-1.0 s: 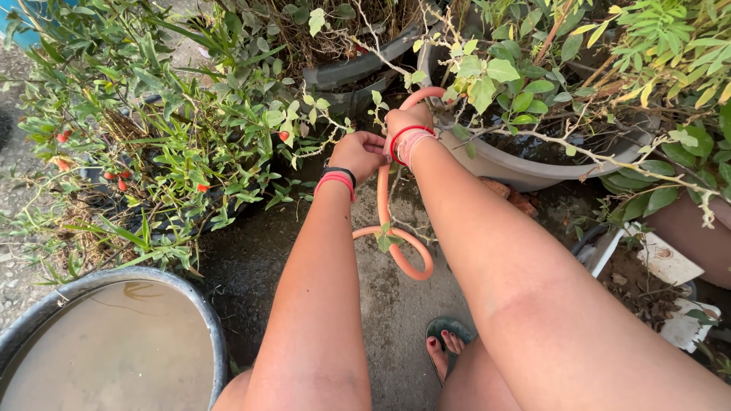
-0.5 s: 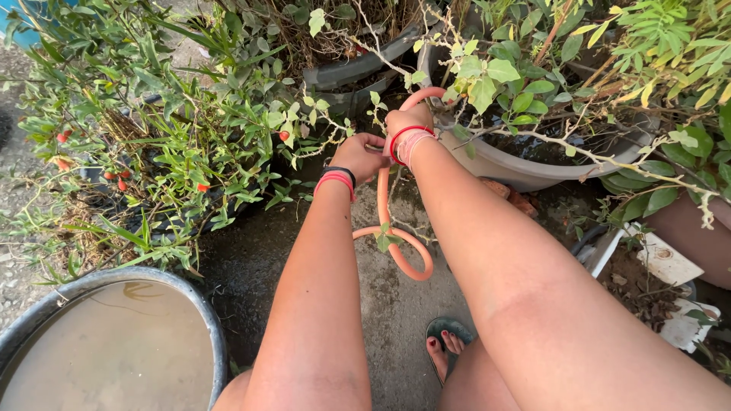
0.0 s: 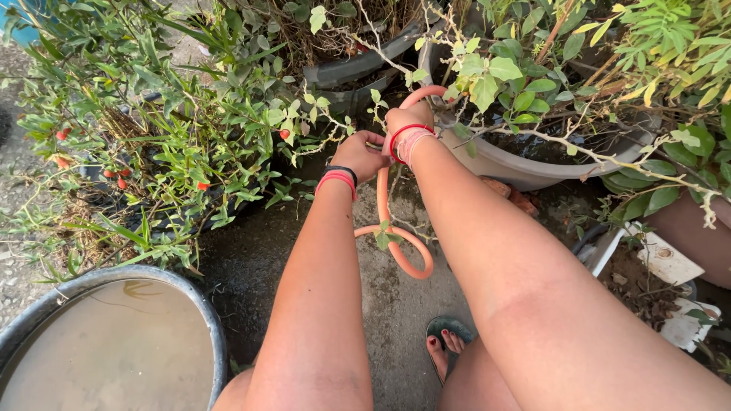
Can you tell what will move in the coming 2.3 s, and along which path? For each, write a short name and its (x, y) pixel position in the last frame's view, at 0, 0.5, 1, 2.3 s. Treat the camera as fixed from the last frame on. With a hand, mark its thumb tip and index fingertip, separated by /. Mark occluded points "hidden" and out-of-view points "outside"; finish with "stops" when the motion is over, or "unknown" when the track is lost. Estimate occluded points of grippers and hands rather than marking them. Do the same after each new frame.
left hand: (391, 162)/(384, 146) (390, 158)/(382, 145) (381, 148)/(380, 139) (386, 142)/(376, 130)

